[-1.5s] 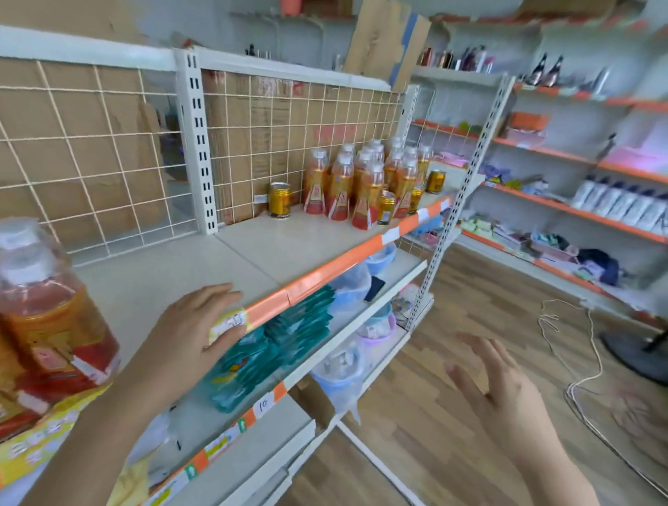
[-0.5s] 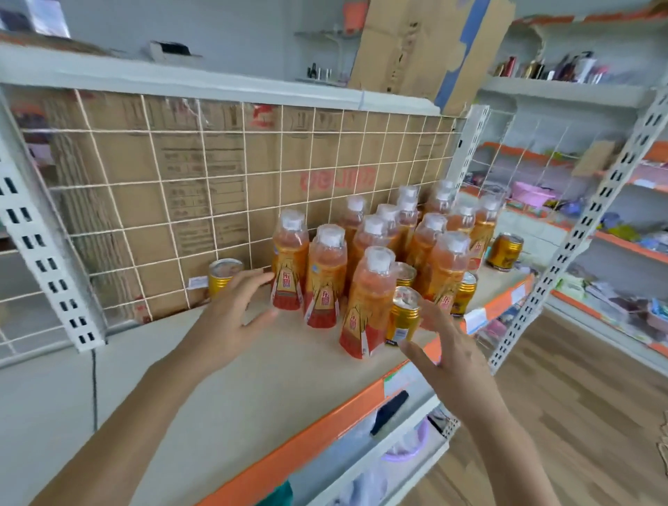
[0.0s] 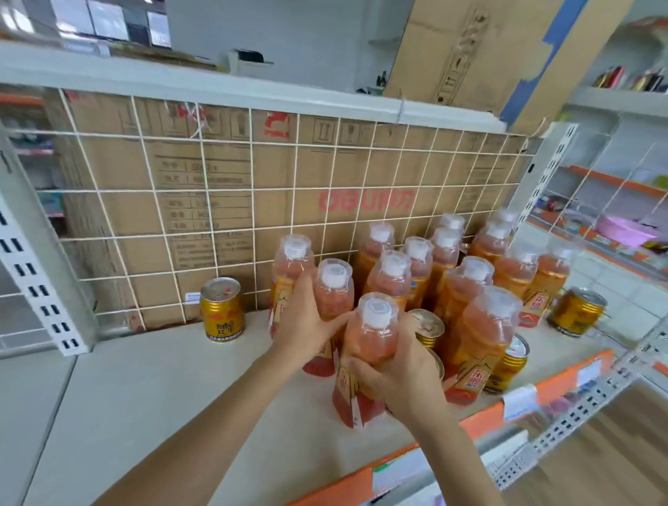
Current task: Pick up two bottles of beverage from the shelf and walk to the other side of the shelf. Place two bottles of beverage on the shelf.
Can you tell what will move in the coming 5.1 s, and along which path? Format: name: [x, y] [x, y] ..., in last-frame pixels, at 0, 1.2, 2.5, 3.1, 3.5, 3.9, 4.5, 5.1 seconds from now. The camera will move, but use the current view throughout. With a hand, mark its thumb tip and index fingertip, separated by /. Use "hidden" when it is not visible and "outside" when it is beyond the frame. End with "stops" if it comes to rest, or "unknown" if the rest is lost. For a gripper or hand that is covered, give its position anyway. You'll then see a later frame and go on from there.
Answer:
orange drink bottle with white cap: [331, 315] outside outside stops
orange drink bottle with white cap: [365, 360] outside outside stops
orange drink bottle with white cap: [289, 282] [289, 282] [289, 282] [289, 282] [289, 282] [294, 290] [254, 363] outside
orange drink bottle with white cap: [388, 284] [388, 284] [388, 284] [388, 284] [388, 284] [378, 304] [324, 351] [64, 486]
left hand: [363, 313]/[330, 264] outside outside outside/[221, 413] [287, 309]/[277, 261] [323, 273]/[291, 242] [285, 342]/[254, 293] outside
right hand: [343, 359]/[381, 309] outside outside/[216, 464] outside/[508, 451] [416, 351]/[425, 307] [368, 279]/[399, 236] [309, 330]/[327, 279] [44, 464]/[70, 357]

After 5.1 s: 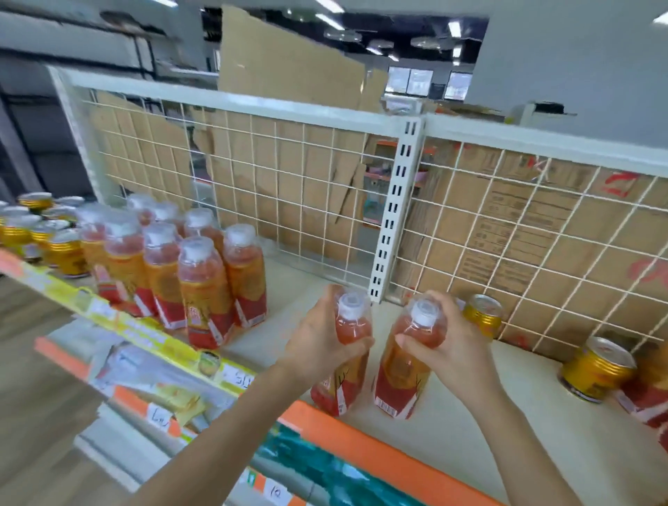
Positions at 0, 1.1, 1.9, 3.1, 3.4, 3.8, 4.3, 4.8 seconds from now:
orange drink bottle with white cap: [344, 353] [250, 313] [235, 307] stops
orange drink bottle with white cap: [408, 358] [273, 282] [274, 273] stops
orange drink bottle with white cap: outside outside outside outside outside outside outside [436, 393]
left hand: [374, 340]/[352, 299] [253, 297]/[245, 255] [366, 392]/[365, 351] outside outside outside outside [460, 350]/[457, 318]
right hand: [394, 342]/[419, 295] [257, 271]/[278, 228] [597, 494]/[624, 445] outside outside outside outside outside

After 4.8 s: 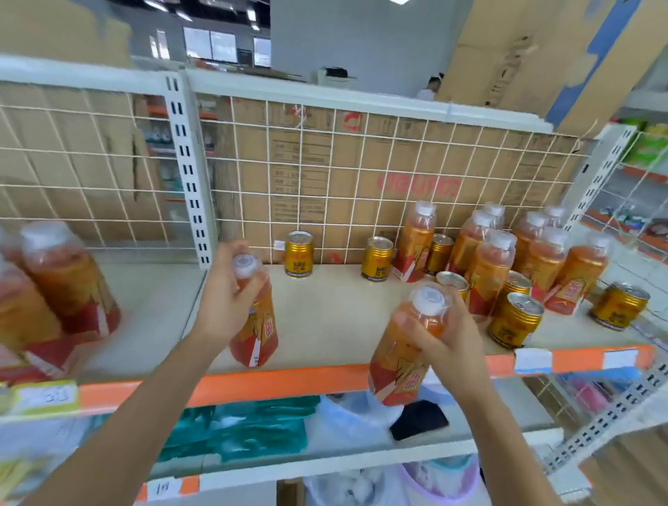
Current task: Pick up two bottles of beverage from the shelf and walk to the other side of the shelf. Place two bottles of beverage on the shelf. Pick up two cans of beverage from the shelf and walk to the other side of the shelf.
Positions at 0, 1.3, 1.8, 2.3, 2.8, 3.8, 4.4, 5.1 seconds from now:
orange drink bottle with white cap: [252, 311] [105, 319] [96, 311] [116, 315] stops
orange drink bottle with white cap: [408, 346] [125, 275] [144, 278] stops
gold beverage can: [299, 255] [299, 255] [299, 255] [299, 255] [299, 255] [296, 272] [262, 316] outside
gold beverage can: [432, 316] [432, 316] [432, 316] [432, 316] [432, 316] [393, 306] [335, 304] [166, 343]
left hand: [263, 271]/[252, 246] [101, 268]/[103, 246] [122, 288]/[125, 261] [250, 328]/[244, 302] [300, 274]/[298, 252] [309, 280]/[307, 248] [291, 322]/[257, 296] [48, 449]/outside
right hand: [397, 316]/[415, 290] [99, 237]/[120, 220] [213, 282]/[221, 252] [442, 335]/[449, 309] [450, 314]/[463, 290] [376, 304]/[391, 287] [314, 323]/[330, 279] [146, 369]/[160, 321]

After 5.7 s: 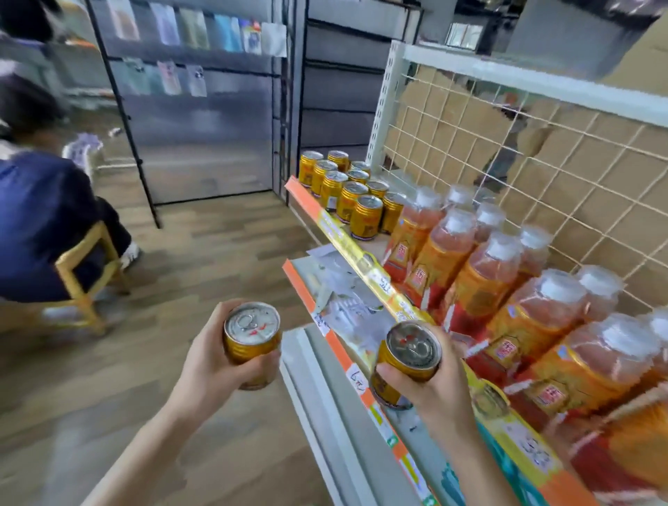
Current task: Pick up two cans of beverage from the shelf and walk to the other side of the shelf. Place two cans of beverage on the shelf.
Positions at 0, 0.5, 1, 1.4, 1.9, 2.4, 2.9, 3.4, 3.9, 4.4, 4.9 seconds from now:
gold beverage can: [253, 344] [225, 216] [243, 148] [289, 108] [350, 121] [354, 159] [353, 160] [348, 154] [348, 154] hidden hidden
gold beverage can: [406, 363] [346, 224] [332, 155] [332, 116] [387, 139] [377, 169] [369, 169] [363, 163] [363, 163] hidden hidden
left hand: [279, 365]/[264, 312] [246, 221]/[228, 191] [254, 152]/[247, 130] [294, 111]/[297, 93] [355, 127]/[356, 107] [353, 164]/[362, 153] [357, 150]/[364, 152] [333, 148]/[345, 140] [326, 153]/[346, 156] [354, 231]/[384, 237] [456, 406]/[516, 428]
right hand: [380, 373]/[399, 330] [327, 222]/[341, 204] [318, 148]/[336, 142] [317, 115]/[342, 107] [373, 140]/[395, 130] [370, 167]/[381, 164] [366, 160]/[378, 166] [356, 160]/[375, 154] [341, 193]/[373, 203] [326, 365]/[386, 399] outside

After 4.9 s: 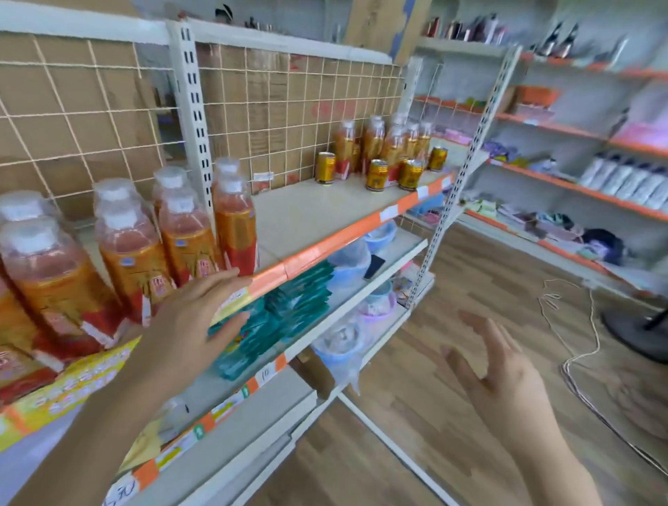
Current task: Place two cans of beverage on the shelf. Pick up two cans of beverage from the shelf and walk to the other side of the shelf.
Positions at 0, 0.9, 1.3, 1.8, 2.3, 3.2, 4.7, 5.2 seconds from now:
gold beverage can: [377, 175] [377, 175] [377, 175] [379, 175] [380, 176] [328, 207] hidden hidden
gold beverage can: [410, 174] [410, 174] [410, 174] [412, 173] [408, 179] [351, 199] outside outside
left hand: [247, 312]/[252, 282] [367, 193]/[360, 186] [382, 185]/[379, 172] [391, 173]/[368, 162] [395, 176]/[378, 165] [350, 202]/[316, 193] unknown
right hand: [440, 347]/[451, 318] [472, 222]/[479, 207] [469, 188]/[471, 177] [407, 175]/[421, 155] [401, 179]/[410, 167] [350, 210]/[348, 183] outside outside

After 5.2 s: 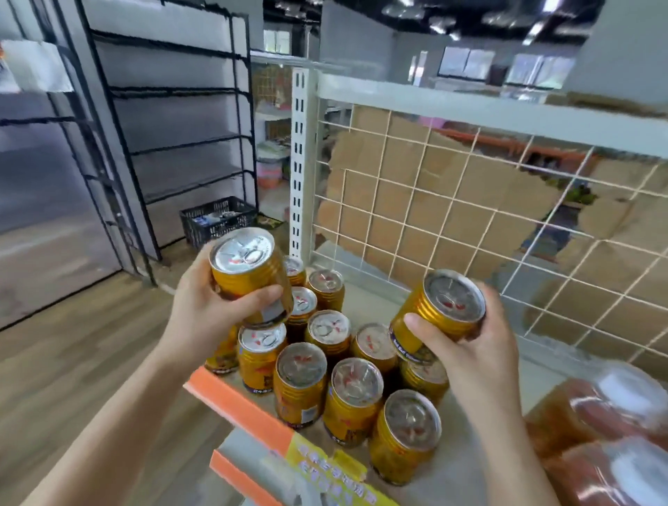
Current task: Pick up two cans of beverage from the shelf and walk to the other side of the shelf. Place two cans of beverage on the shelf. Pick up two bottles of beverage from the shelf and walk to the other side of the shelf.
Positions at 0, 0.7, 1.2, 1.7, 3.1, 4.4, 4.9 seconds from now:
gold beverage can: [252, 276] [363, 274] [359, 299] [351, 301] hidden hidden hidden
gold beverage can: [438, 316] [414, 289] [400, 311] [392, 312] hidden hidden hidden
left hand: [281, 297]/[256, 240] [379, 297]/[387, 256] [354, 319]/[380, 295] [366, 287]/[388, 264] unknown
right hand: [405, 325]/[439, 281] [394, 288]/[427, 265] [385, 320]/[401, 291] [412, 296]/[425, 285] unknown

